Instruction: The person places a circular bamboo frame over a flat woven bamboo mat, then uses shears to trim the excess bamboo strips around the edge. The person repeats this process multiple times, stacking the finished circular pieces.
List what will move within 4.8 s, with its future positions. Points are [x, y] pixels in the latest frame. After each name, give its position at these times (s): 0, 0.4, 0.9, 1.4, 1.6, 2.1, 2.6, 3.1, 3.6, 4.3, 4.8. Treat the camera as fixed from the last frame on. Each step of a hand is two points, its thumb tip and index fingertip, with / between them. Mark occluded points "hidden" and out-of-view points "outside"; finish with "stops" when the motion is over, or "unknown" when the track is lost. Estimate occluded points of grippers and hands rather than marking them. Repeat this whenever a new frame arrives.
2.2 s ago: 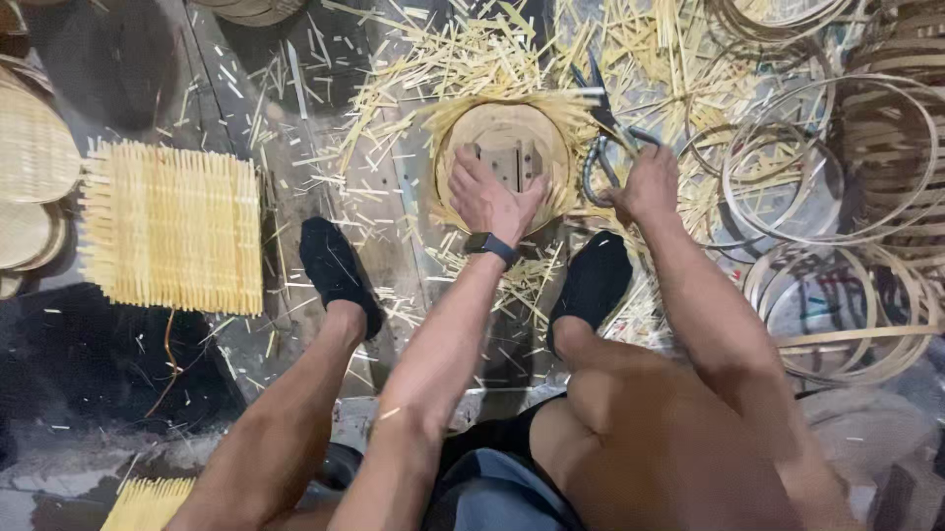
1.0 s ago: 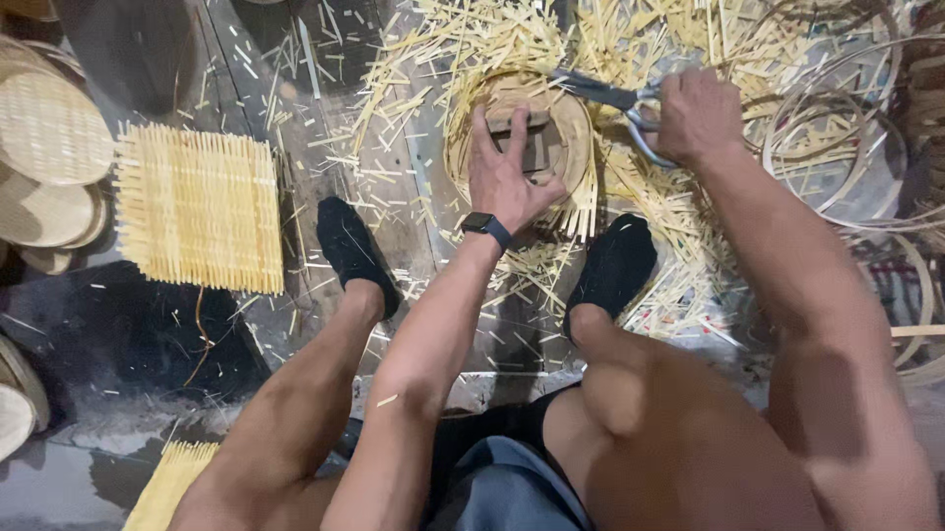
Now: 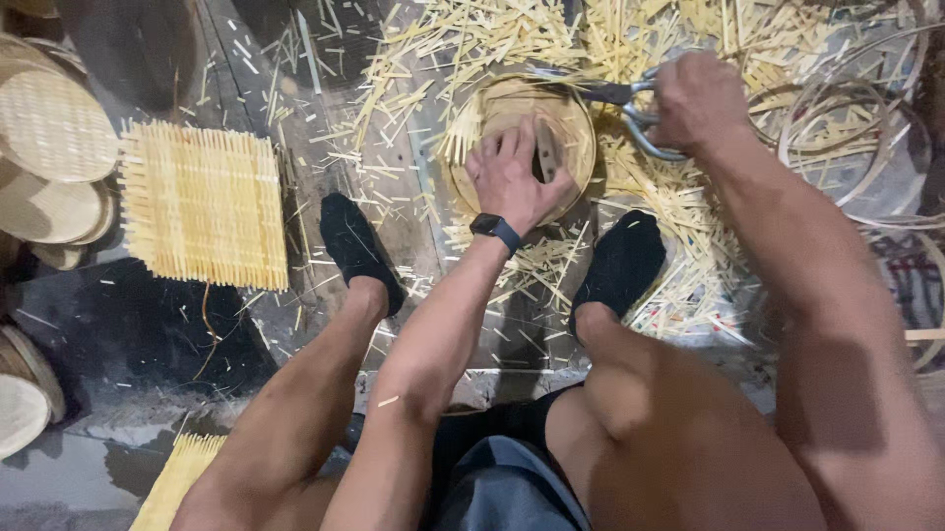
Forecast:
large metal shears: [623, 96] [631, 92] [614, 96] [609, 95] [614, 99] [596, 96] [611, 99] [651, 73] [704, 71] stops
round wooden mold with handle: [524, 148] [529, 151] [519, 157] [523, 156] [521, 159] [516, 156] [517, 158] [522, 164] [528, 185] [536, 180] [533, 159]
round woven bamboo tray: [521, 150] [524, 151] [516, 156] [521, 152] [518, 155] [515, 154] [516, 158] [522, 164] [528, 178] [536, 177] [533, 159]
left hand: [564, 169]/[528, 111] [561, 194]/[548, 122] [558, 151]/[484, 117] [558, 190]/[535, 118] [547, 205]/[541, 124] [557, 150]/[494, 126] [555, 187]/[526, 126] [546, 210]/[546, 145] [522, 112]/[524, 103] [473, 186]/[470, 185] [501, 217]/[504, 216]
right hand: [657, 106]/[681, 90] [651, 109]/[684, 90] [636, 120]/[672, 94] [643, 104]/[672, 95] [638, 110]/[670, 94] [621, 118]/[651, 82] [641, 105]/[670, 99] [671, 102]/[692, 85] [594, 155]/[605, 145] [597, 189]/[599, 189] [581, 199]/[581, 201]

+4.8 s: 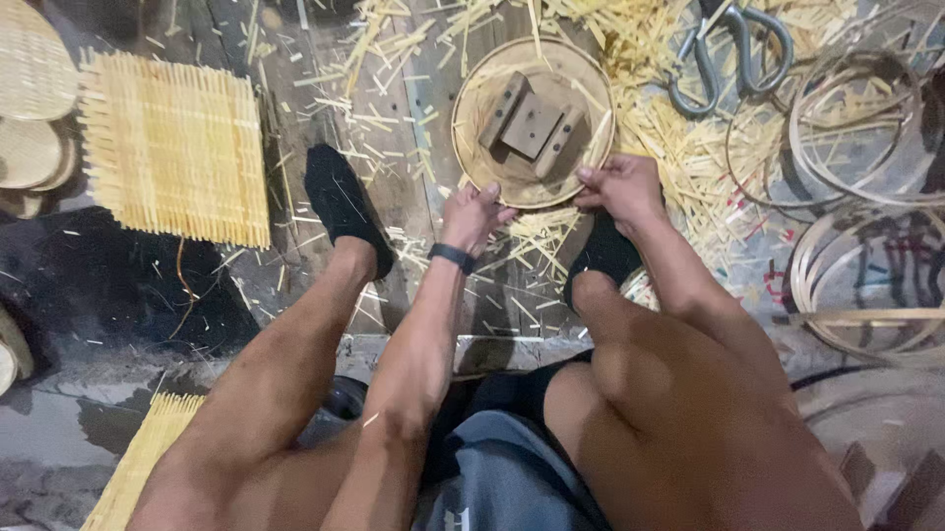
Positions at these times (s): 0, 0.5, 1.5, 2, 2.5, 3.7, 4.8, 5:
round wooden mold with handle: [533, 122] [548, 122] [568, 121] [513, 118] [500, 95] hidden hidden hidden
round woven bamboo tray: [533, 122] [518, 96] outside hidden hidden hidden hidden hidden
woven bamboo mat: [174, 150] [174, 150] [174, 150] [174, 150] [174, 150] [426, 67] [499, 91] [499, 91]
left hand: [496, 184]/[498, 183] [485, 148]/[474, 111] [453, 91]/[469, 56] unknown
right hand: [581, 168]/[580, 170] [536, 163]/[595, 94] [623, 127]/[600, 110] [633, 104]/[596, 95] [562, 136]/[555, 130] [605, 80]/[575, 92] [859, 122]/[871, 121] [931, 140]/[938, 142]

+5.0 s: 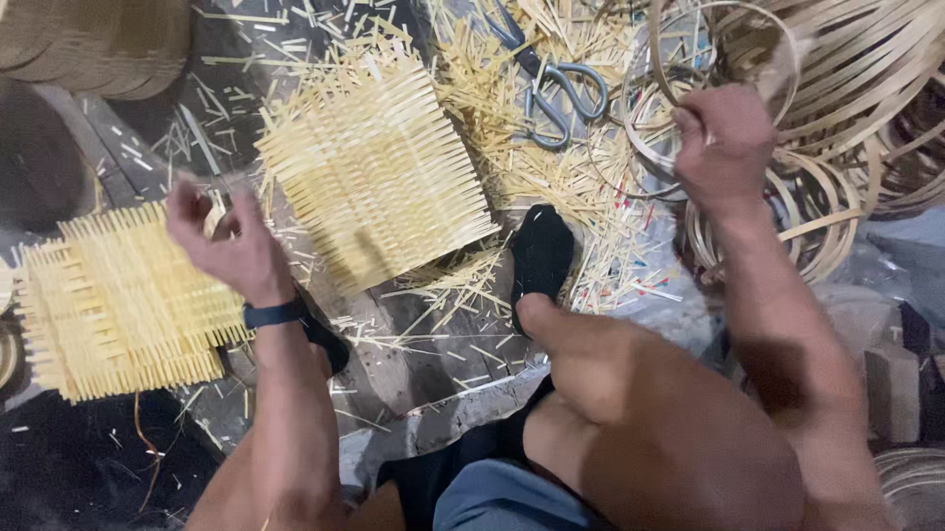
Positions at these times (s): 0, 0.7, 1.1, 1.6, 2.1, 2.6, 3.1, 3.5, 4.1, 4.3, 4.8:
woven bamboo mat: [378, 174] [378, 174] [378, 174] [378, 174] [378, 174] [378, 174] [378, 174] [393, 163] [394, 202] [394, 203] [393, 218]
thin bamboo hoop: [723, 71] [402, 172] [379, 192] [385, 201] [370, 171] [380, 178] [386, 190] [385, 179] [392, 200] stops
left hand: [252, 187]/[201, 178] [262, 166]/[303, 172] [244, 173]/[284, 198] [265, 167]/[282, 193] [298, 198]/[291, 191] [310, 206]/[301, 201] [318, 219]/[309, 215] unknown
right hand: [678, 109]/[682, 109] [456, 61]/[456, 81] [420, 62]/[422, 91] [439, 102]/[453, 147] [432, 135]/[436, 128] [441, 140]/[447, 133] [448, 160]/[452, 149] [382, 274]/[352, 216] [384, 117]/[412, 138] [386, 112]/[406, 136] [293, 205]/[331, 170]

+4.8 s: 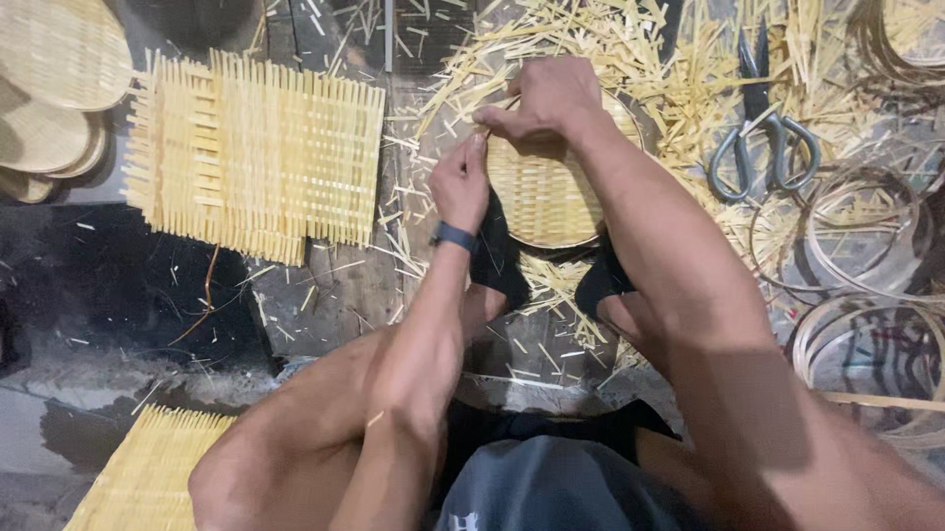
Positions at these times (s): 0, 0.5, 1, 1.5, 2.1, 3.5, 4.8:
large metal shears: [759, 130] [759, 130] [759, 130] [759, 130] [759, 130] [689, 183] [661, 143]
round wooden mold with handle: hidden hidden hidden [552, 191] [561, 154] [568, 154] [578, 173]
woven bamboo mat: [549, 177] [571, 120] [583, 168] [548, 206] [555, 164] [576, 156] [592, 172]
thin bamboo hoop: [558, 165] [561, 127] [572, 160] hidden hidden hidden hidden
left hand: [476, 134]/[471, 140] [533, 66]/[511, 37] [563, 115]/[542, 100] [498, 238]/[509, 227] [425, 197]/[427, 180] [594, 200]/[583, 114] [565, 238]/[614, 169]
right hand: [473, 119]/[517, 100] [507, 210]/[513, 150] [563, 248]/[561, 190] [584, 231]/[604, 147] [538, 223]/[511, 165] [651, 208]/[662, 230] [672, 162]/[708, 154]

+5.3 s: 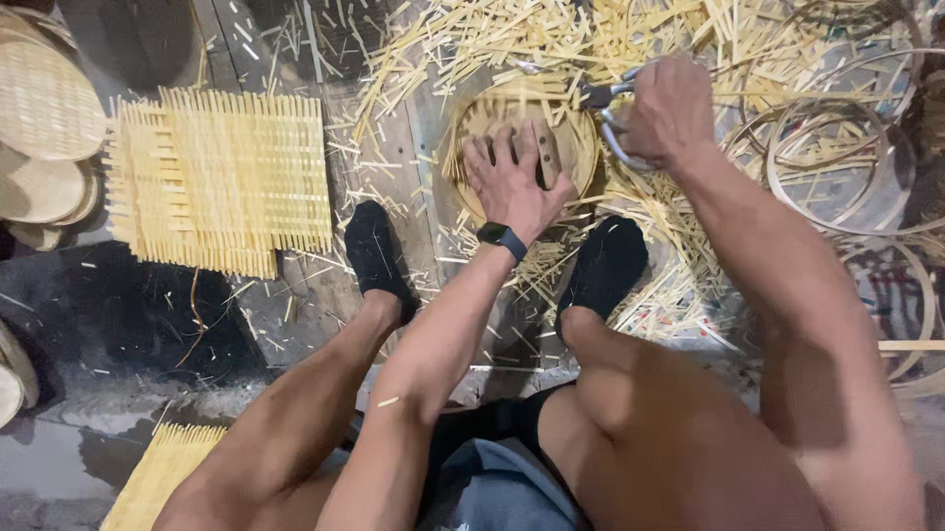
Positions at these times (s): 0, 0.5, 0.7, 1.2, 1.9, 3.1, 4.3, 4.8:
large metal shears: [608, 100] [625, 103] [612, 101] [614, 93] [616, 97] [624, 102] [616, 80] [736, 165]
left hand: [564, 185]/[529, 128] [537, 212]/[549, 148] [532, 212]/[555, 151] [558, 179]/[514, 104] [534, 203]/[549, 129] [523, 219]/[563, 165] [529, 224]/[552, 205] [547, 146]/[521, 106]
right hand: [629, 118]/[663, 101] [641, 109]/[670, 93] [645, 110]/[665, 101] [630, 108]/[662, 90] [640, 109]/[668, 86] [640, 116]/[670, 90] [634, 97]/[671, 87] [716, 174]/[745, 163]

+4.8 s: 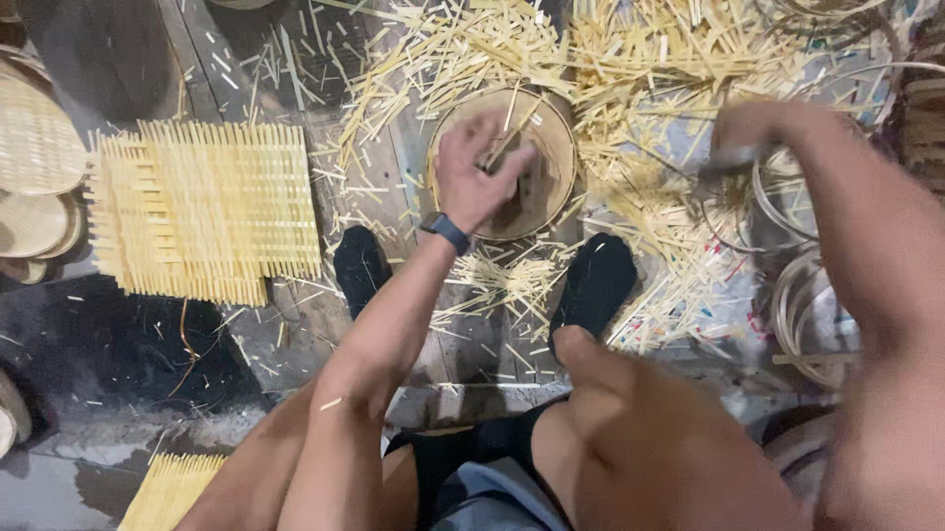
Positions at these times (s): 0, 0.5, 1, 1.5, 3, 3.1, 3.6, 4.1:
large metal shears: [716, 165] [645, 65] stops
round wooden mold with handle: [505, 162] [518, 183] [518, 183] [526, 181] [523, 156] [526, 153] [621, 158] [636, 168]
woven bamboo mat: [505, 162] [512, 177] [522, 180] [526, 176] [507, 131] [510, 129] [473, 163] [473, 168]
thin bamboo hoop: hidden hidden [522, 180] [526, 176] [507, 131] [510, 129] [473, 163] [473, 168]
left hand: [524, 155]/[496, 115] [487, 115]/[481, 105] [508, 113]/[500, 103] [460, 176]/[455, 173] [472, 164]/[470, 135] [472, 160]/[473, 132] [397, 131]/[409, 135] [420, 124]/[418, 116]
right hand: [700, 173]/[730, 160] [622, 118]/[650, 91] [577, 139]/[587, 145] [593, 182]/[593, 187] [519, 174]/[551, 141] [523, 172]/[547, 140] [655, 178]/[632, 155] [664, 184]/[642, 167]

